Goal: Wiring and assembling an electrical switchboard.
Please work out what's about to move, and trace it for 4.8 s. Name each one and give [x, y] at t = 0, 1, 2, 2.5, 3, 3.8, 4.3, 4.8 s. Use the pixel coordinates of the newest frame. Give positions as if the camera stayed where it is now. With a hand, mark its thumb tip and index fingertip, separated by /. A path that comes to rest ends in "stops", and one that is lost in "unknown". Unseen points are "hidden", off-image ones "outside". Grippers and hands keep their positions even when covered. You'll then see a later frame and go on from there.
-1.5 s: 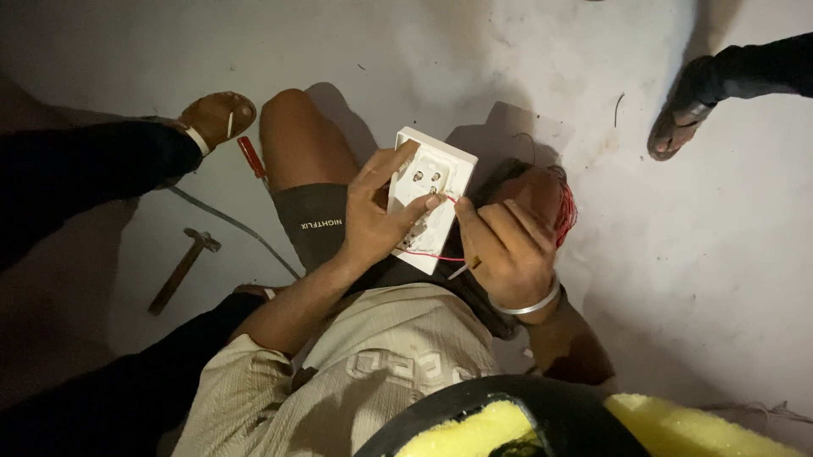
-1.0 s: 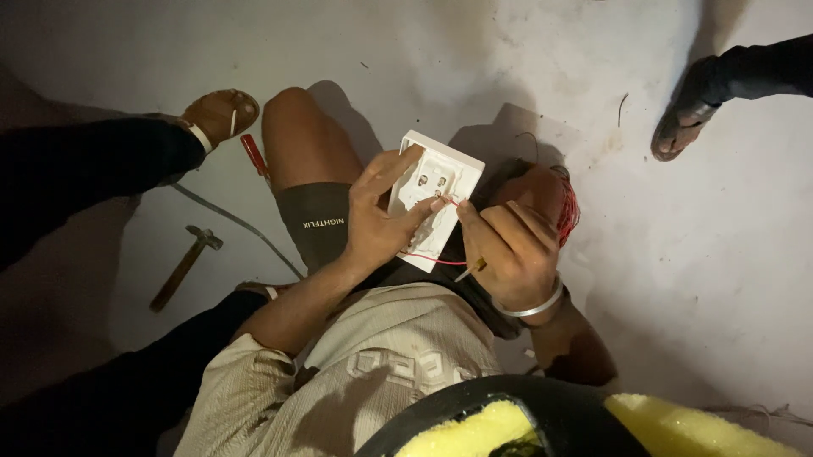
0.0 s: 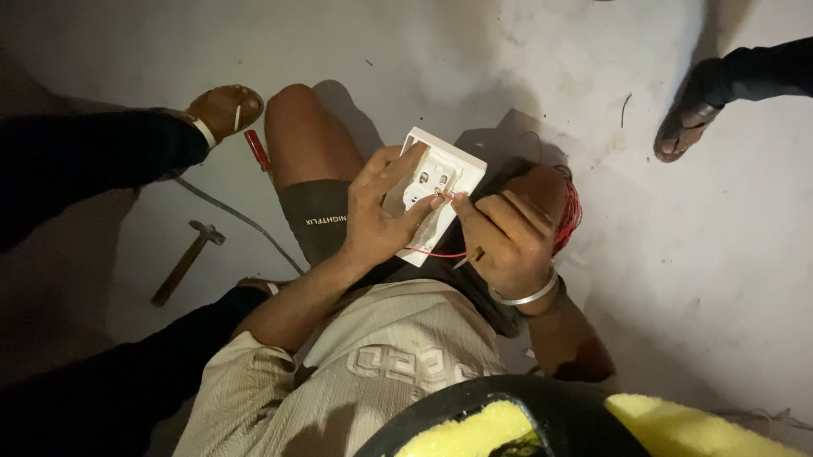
white switchboard panel: [433, 194] [429, 188] [418, 180] [414, 175] [409, 171] [402, 168] [402, 168] [396, 170]
short red wire: [446, 255] [444, 247] [441, 219] [435, 217] [428, 214] [419, 210] hidden hidden
yellow-handled tester screwdriver: [471, 256] [477, 230] [466, 210] [475, 211] [462, 198] [456, 194] stops
left hand: [439, 200]/[423, 148] [439, 198]/[427, 158] [435, 181]/[426, 146] [434, 179]/[423, 143] [431, 183]/[421, 140] [414, 171]/[412, 130] [410, 169]/[410, 131] [401, 168]/[408, 136]
right hand: [463, 205]/[457, 194] [457, 199]/[454, 191] [451, 229]/[455, 196] [451, 214]/[445, 188] [443, 206]/[438, 184] [437, 197]/[436, 183] [431, 194]/[435, 180] [428, 194]/[430, 184]

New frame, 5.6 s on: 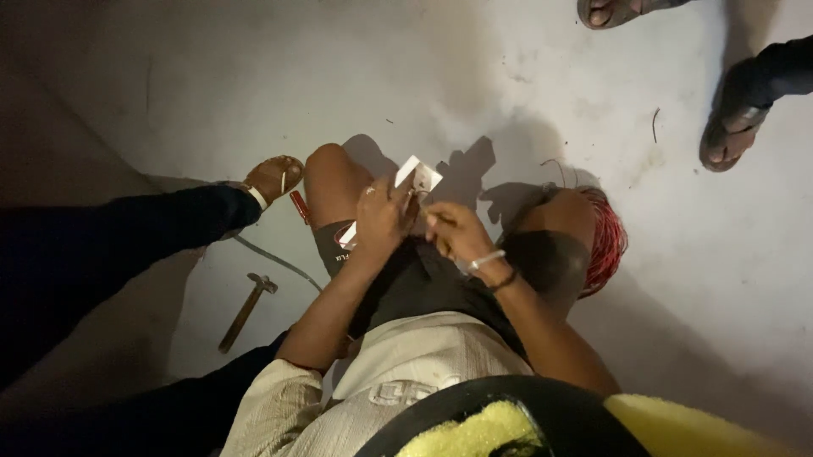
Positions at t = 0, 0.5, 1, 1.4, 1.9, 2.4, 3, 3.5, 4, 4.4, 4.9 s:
white switchboard panel: [399, 196] [430, 163] [420, 158] [416, 157] [402, 146] stops
short red wire: hidden [459, 218] [429, 183] [414, 166] [420, 157] [418, 159] [425, 157] stops
yellow-handled tester screwdriver: [433, 215] [487, 152] [469, 153] [454, 163] [428, 157] stops
red-handled pliers: hidden [435, 223] [435, 223] [435, 223] [438, 216] [441, 210] [412, 165] [414, 176] [414, 158] stops
left hand: [411, 197]/[409, 168] [435, 221]/[429, 174] [396, 187]/[395, 187] [386, 173]/[392, 176] [398, 167]/[397, 167] [402, 169]/[399, 171] [403, 159]/[403, 165] [402, 163]/[402, 164] [402, 171]/[404, 168] [400, 172]/[401, 170] [393, 164]/[396, 162]
right hand: [432, 218]/[428, 213] [480, 157]/[481, 156] [457, 165]/[463, 164] [443, 173]/[443, 181] [437, 217]/[441, 208] [434, 236]/[439, 224] [419, 203]/[418, 211] [423, 215]/[431, 214] [427, 195]/[423, 186] [417, 197]/[418, 187] [412, 194]/[417, 189]

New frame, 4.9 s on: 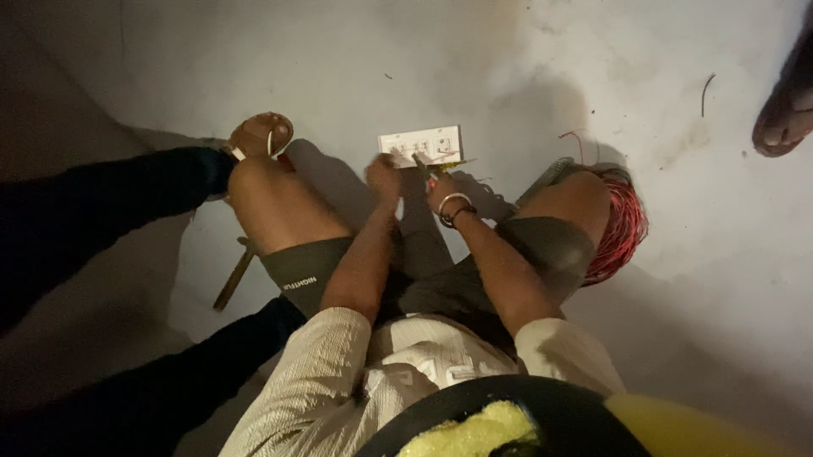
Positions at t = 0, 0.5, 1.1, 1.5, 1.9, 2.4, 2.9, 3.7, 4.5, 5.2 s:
white switchboard panel: [420, 147] [420, 147] [398, 178] [391, 175] [379, 181] [380, 179] [380, 179] [378, 178] [394, 197] [401, 195]
red-handled pliers: [428, 176] [426, 186] [469, 190] [450, 183] [441, 178] [437, 177] [436, 178] [446, 185] [491, 169] [491, 169]
left hand: [406, 159]/[409, 155] [429, 160]/[429, 147] [424, 150]/[428, 150] [425, 154]/[425, 153] [423, 161]/[424, 158] [417, 162]/[419, 156] [416, 163]/[419, 159] [425, 172]/[418, 167] [412, 200]/[425, 186] [427, 183]/[429, 180]
right hand: [426, 187]/[431, 181] [412, 202]/[422, 203] [466, 184]/[459, 187] [443, 192]/[444, 180] [444, 201]/[443, 176] [441, 191]/[446, 168] [438, 187]/[438, 170] [446, 182]/[449, 179] [436, 197]/[430, 187] [427, 191]/[434, 185]

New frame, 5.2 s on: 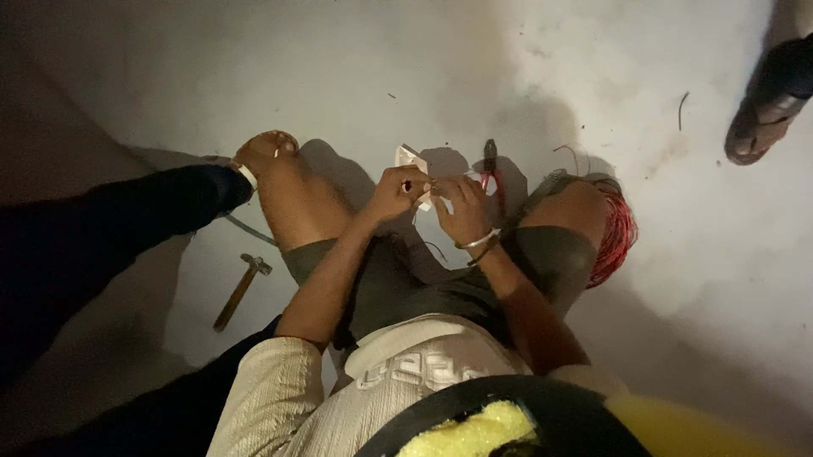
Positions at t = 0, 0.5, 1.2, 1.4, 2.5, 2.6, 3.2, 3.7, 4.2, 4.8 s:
white switchboard panel: [413, 176] [416, 176] [415, 174] [416, 172] [418, 174] [417, 175] [415, 173] [416, 181] [396, 153] [401, 145]
short red wire: hidden hidden hidden hidden hidden hidden hidden [430, 185] [406, 199] [416, 193]
left hand: [431, 184]/[433, 182] [430, 187]/[434, 181] [431, 184]/[434, 179] [431, 186]/[433, 181] [434, 185]/[434, 180] [433, 184]/[434, 179] [430, 182]/[432, 178] [426, 181]/[427, 180] [374, 145]/[373, 140] [411, 162]/[406, 146]
right hand: [432, 188]/[438, 183] [434, 188]/[438, 179] [439, 185]/[438, 192] [439, 185]/[439, 188] [444, 190]/[448, 184] [444, 190]/[446, 184] [441, 183]/[439, 180] [440, 182]/[442, 183] [420, 186]/[421, 166] [466, 179]/[474, 171]

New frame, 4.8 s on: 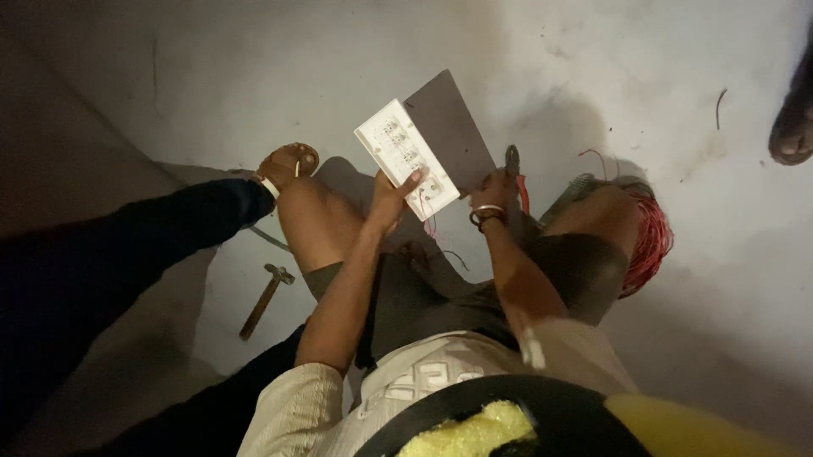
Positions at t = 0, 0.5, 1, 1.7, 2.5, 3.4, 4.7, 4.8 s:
white switchboard panel: [406, 160] [416, 153] [422, 149] [422, 150] [426, 149] [426, 143] [413, 142] [415, 142]
short red wire: [424, 207] hidden hidden hidden hidden hidden [440, 173] [442, 173]
yellow-handled tester screwdriver: [473, 193] [449, 192] [460, 187] [458, 182] [461, 183] [469, 182] [488, 193] [490, 196]
left hand: [417, 176]/[412, 160] [435, 174]/[426, 163] [437, 171]/[429, 164] [440, 168]/[433, 162] [440, 166]/[429, 154] [440, 162]/[431, 153] [416, 144]/[410, 132] [417, 142]/[410, 131]
right hand: [476, 188]/[484, 179] [447, 201]/[445, 183] [454, 195]/[448, 174] [460, 185]/[471, 167] [462, 187]/[471, 157] [463, 179]/[477, 153] [468, 176]/[481, 176] [466, 182]/[479, 181]

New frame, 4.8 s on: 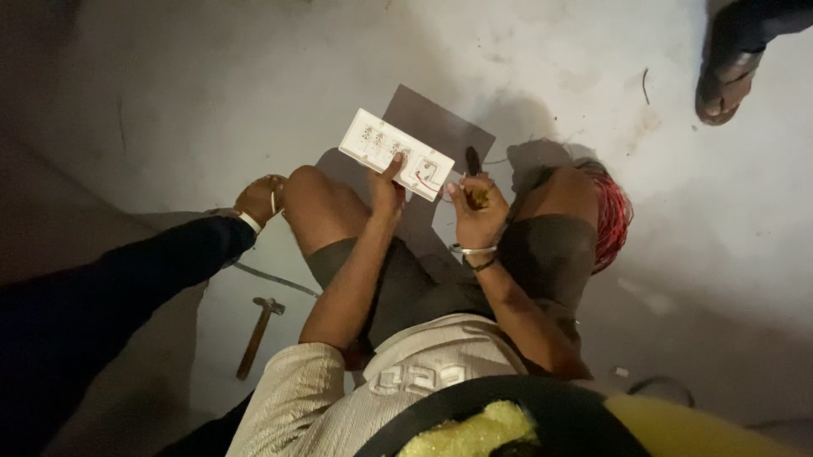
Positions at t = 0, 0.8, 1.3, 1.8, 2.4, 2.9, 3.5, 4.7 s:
white switchboard panel: [396, 155] [400, 153] [401, 150] [404, 152] [407, 151] [406, 152] [411, 152] [422, 154]
yellow-handled tester screwdriver: [474, 196] [439, 171] [434, 169] [438, 178] [440, 178] [443, 179] [442, 178] [446, 186]
left hand: [398, 155]/[391, 146] [411, 158]/[407, 148] [416, 159]/[406, 147] [426, 169]/[416, 152] [428, 169]/[417, 156] [423, 168]/[403, 152] [423, 170]/[405, 151] [422, 172]/[412, 151]
right hand: [449, 185]/[462, 182] [434, 165]/[440, 166] [433, 164]/[439, 164] [432, 169]/[436, 168] [436, 171]/[435, 168] [450, 193]/[448, 172] [448, 190]/[442, 172] [453, 193]/[450, 186]

